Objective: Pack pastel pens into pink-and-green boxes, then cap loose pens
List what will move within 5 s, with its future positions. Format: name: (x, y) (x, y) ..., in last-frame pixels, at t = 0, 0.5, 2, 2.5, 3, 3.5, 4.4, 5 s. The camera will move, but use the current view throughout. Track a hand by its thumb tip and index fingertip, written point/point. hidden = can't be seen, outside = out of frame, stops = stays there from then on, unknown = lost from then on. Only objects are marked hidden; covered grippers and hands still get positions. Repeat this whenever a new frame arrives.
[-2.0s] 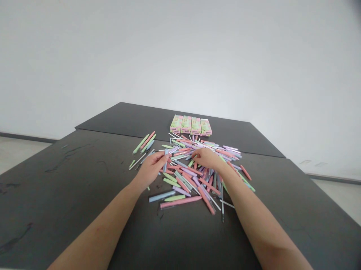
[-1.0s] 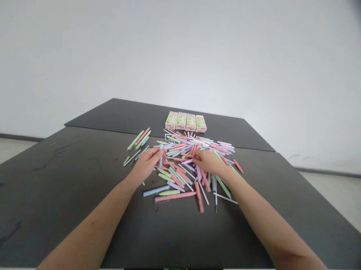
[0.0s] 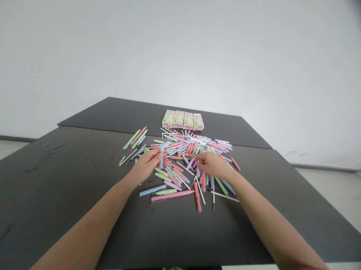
light blue pen barrel: (162, 157) (162, 158) (176, 153) (176, 154) (179, 155) (180, 157) stops
left hand: (165, 153)/(168, 155) (166, 154)/(168, 158) (181, 152)/(181, 157) (181, 152)/(180, 159) (184, 156)/(183, 163) (184, 159)/(184, 164) (185, 159)/(185, 164) (188, 160)/(187, 164)
right hand: (201, 163)/(195, 163) (212, 158)/(209, 153) (219, 159)/(212, 159) (225, 156)/(216, 155) (209, 164)/(204, 153) (211, 165)/(204, 157) (209, 161)/(208, 163) (205, 152)/(205, 155)

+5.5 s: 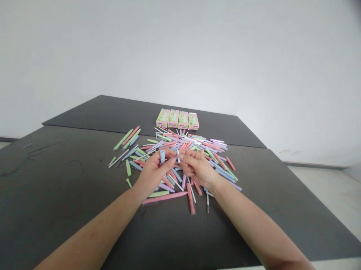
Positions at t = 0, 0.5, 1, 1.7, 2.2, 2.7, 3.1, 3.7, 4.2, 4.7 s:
light blue pen barrel: (162, 157) (161, 158) (156, 158) (159, 160) (160, 160) (162, 162) (163, 163) (168, 164) (172, 171) (173, 167)
left hand: (176, 160)/(175, 156) (176, 159)/(176, 160) (172, 156)/(172, 157) (176, 160)/(178, 160) (176, 161)/(179, 162) (179, 164)/(178, 160) (178, 164)/(175, 160) (173, 159)/(180, 162) (178, 163)/(182, 172) (176, 163)/(179, 169)
right hand: (179, 156)/(179, 159) (182, 164)/(178, 159) (184, 161)/(182, 155) (184, 162)/(180, 159) (184, 164)/(178, 159) (182, 165)/(179, 161) (182, 164)/(180, 162) (183, 160)/(181, 159) (187, 157)/(185, 156) (187, 157)/(185, 156)

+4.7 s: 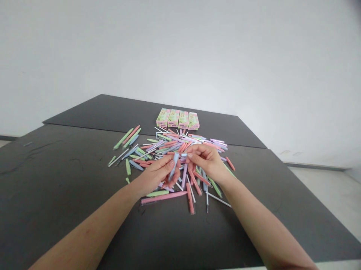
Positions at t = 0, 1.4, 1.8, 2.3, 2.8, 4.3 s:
light blue pen barrel: (174, 167) (177, 162) (178, 162) (173, 160) (174, 160) (179, 160)
small blue-and-white pen plunger: (184, 155) (193, 146) (191, 147) (184, 154) (184, 158) hidden
right hand: (187, 156)/(185, 155) (192, 150)/(189, 147) (189, 152)/(185, 151) (183, 158)/(180, 155) (182, 159)/(180, 159) (184, 155)/(181, 159)

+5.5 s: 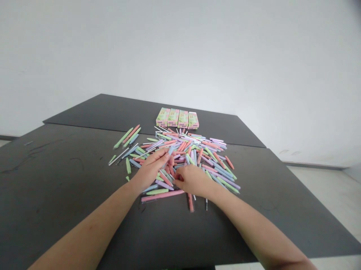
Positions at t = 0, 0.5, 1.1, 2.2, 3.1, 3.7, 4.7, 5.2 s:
light blue pen barrel: (170, 152) (166, 154) (177, 160) (180, 162) (175, 165) (167, 152) (178, 157) (182, 156)
white pen refill: hidden (182, 159) (200, 142) (191, 148) (203, 145) (185, 156) (190, 156) (199, 147)
left hand: (172, 155)/(172, 163) (170, 153)/(173, 156) (178, 165)/(184, 159) (181, 167)/(181, 174) (178, 163)/(182, 162) (168, 153)/(170, 151) (172, 157)/(175, 156) (175, 160)/(179, 158)
right hand: (177, 180)/(179, 182) (183, 167)/(185, 170) (194, 146)/(190, 145) (187, 149)/(188, 161) (204, 138)/(199, 146) (181, 160)/(179, 160) (179, 159)/(178, 156) (189, 149)/(187, 147)

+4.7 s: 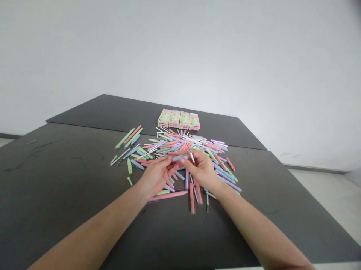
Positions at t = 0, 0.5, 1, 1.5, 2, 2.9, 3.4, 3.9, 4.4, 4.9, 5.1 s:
light blue pen barrel: (180, 158) (184, 157) (187, 154) (191, 150) (192, 150) (188, 154) (192, 151) (189, 162) (187, 175) (184, 163) (186, 155)
small blue-and-white pen plunger: hidden hidden (179, 161) (179, 159) (178, 158) (178, 158) (178, 158) (179, 160) (176, 159) (172, 156) (169, 154)
white pen refill: (192, 157) (201, 149) (205, 145) (210, 142) (208, 144) (205, 146) (210, 143) (201, 150) (193, 157) (198, 155) (198, 159)
right hand: (182, 160)/(180, 157) (192, 150)/(189, 148) unknown

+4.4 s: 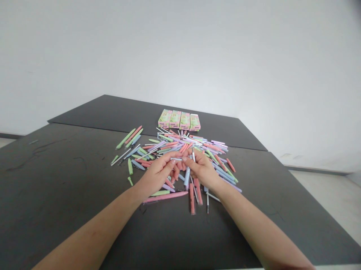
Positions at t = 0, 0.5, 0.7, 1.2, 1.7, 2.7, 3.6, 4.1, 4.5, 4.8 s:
light blue pen barrel: (187, 175) (185, 163) (186, 155) (182, 153) (180, 153) (179, 154) (178, 154) (176, 162) (180, 164) (182, 166)
small blue-and-white pen plunger: (177, 159) (172, 156) (170, 154) (167, 153) (165, 153) hidden hidden hidden hidden hidden
white pen refill: (193, 157) (199, 155) (199, 159) (196, 162) (198, 159) (198, 159) (194, 166) (195, 156) (198, 154) (194, 157)
left hand: (179, 162)/(183, 155) (176, 157)/(179, 157) (174, 155)/(176, 153) (171, 154)/(173, 153) (168, 154)/(170, 151) (168, 155)/(175, 149) (176, 159)/(176, 144) (179, 162)/(182, 162) (184, 169)/(185, 173) (185, 170)/(186, 174)
right hand: (183, 160)/(185, 162) (191, 149)/(190, 154) (194, 146)/(194, 150) (191, 148)/(189, 151) (190, 150)/(190, 155) (191, 150)/(189, 155) (187, 151)/(187, 155) (202, 144)/(194, 153) (203, 143)/(198, 156) (195, 149)/(190, 161)

